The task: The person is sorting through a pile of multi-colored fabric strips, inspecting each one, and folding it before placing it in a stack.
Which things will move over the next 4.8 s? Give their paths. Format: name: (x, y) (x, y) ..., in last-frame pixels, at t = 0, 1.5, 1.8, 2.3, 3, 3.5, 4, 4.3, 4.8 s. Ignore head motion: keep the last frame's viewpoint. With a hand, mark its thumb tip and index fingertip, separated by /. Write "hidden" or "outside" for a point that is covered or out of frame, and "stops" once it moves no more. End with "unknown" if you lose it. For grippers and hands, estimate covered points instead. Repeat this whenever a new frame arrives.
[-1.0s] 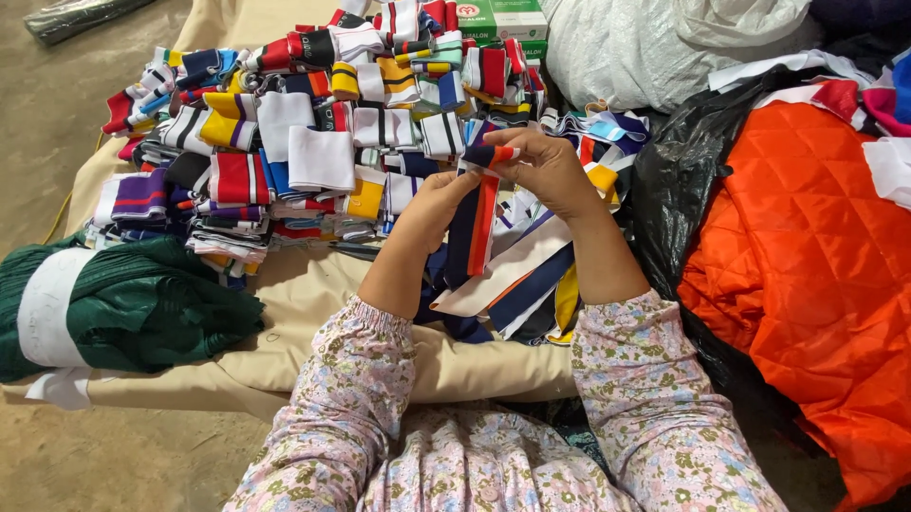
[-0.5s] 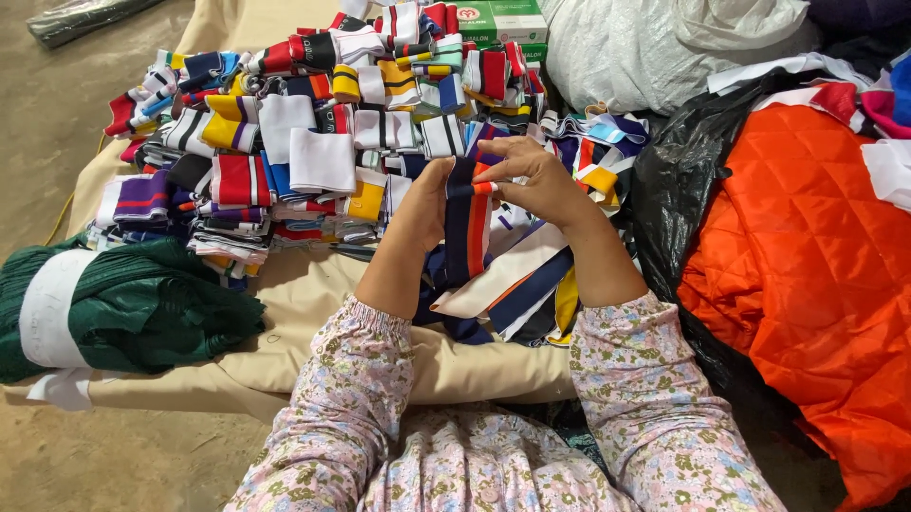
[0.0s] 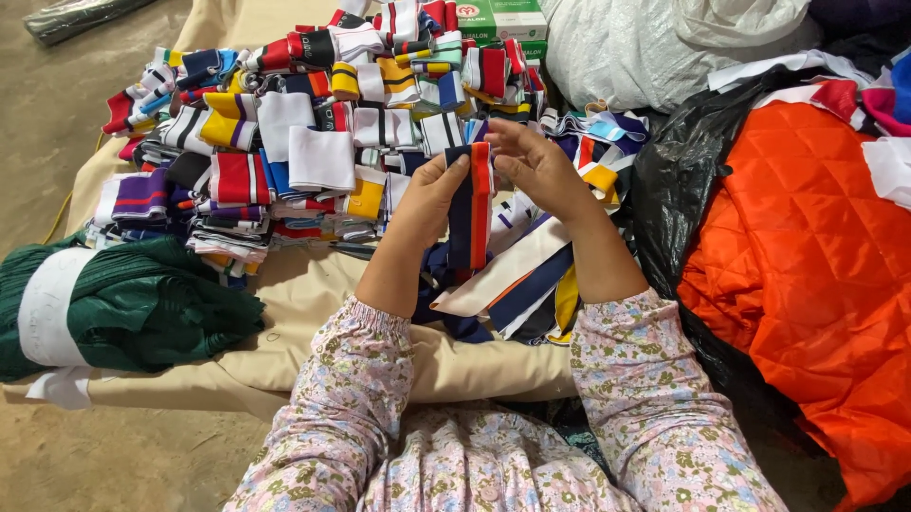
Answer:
navy fabric strip with orange stripe: (468, 210) (481, 196) (479, 190) (487, 186) (473, 174) (468, 174) (471, 179) (425, 159) (410, 198)
left hand: (470, 156)/(479, 167) (467, 172)/(476, 178) (470, 166)/(476, 169) (488, 174)/(489, 157) (462, 163)/(474, 170) (470, 161)/(475, 162) (478, 174)/(480, 162) (426, 154)/(430, 139) (409, 184)/(411, 144)
right hand: (496, 164)/(488, 125) (491, 179)/(482, 165) (504, 168)/(478, 151) (489, 162)/(490, 155) (482, 186)/(479, 173) (495, 162)/(492, 117) (482, 174)/(485, 168) (487, 167)/(487, 149) (484, 173)/(480, 161)

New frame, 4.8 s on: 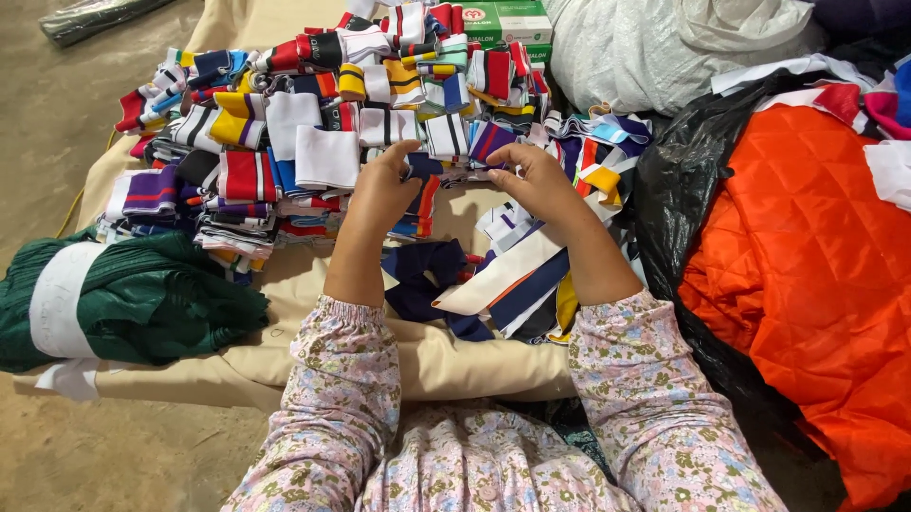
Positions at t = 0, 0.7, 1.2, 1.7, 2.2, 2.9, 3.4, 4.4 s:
cream, purple and yellow fabric strip: (507, 267) (507, 267) (507, 267) (507, 267) (515, 264) (473, 198) (460, 168) (501, 203)
left hand: (415, 184)/(417, 144) (417, 172)/(424, 154) (420, 188)/(432, 185) (424, 183)/(435, 175) (519, 259)/(521, 252) (467, 172)/(465, 167) (423, 168)/(412, 135) (499, 198)/(505, 196)
right hand: (489, 174)/(485, 162) (491, 177)/(485, 168) (535, 153)/(536, 153) (522, 203)/(532, 199) (510, 181)/(516, 180) (521, 153)/(502, 145) (530, 160)/(531, 143) (489, 171)/(489, 127)

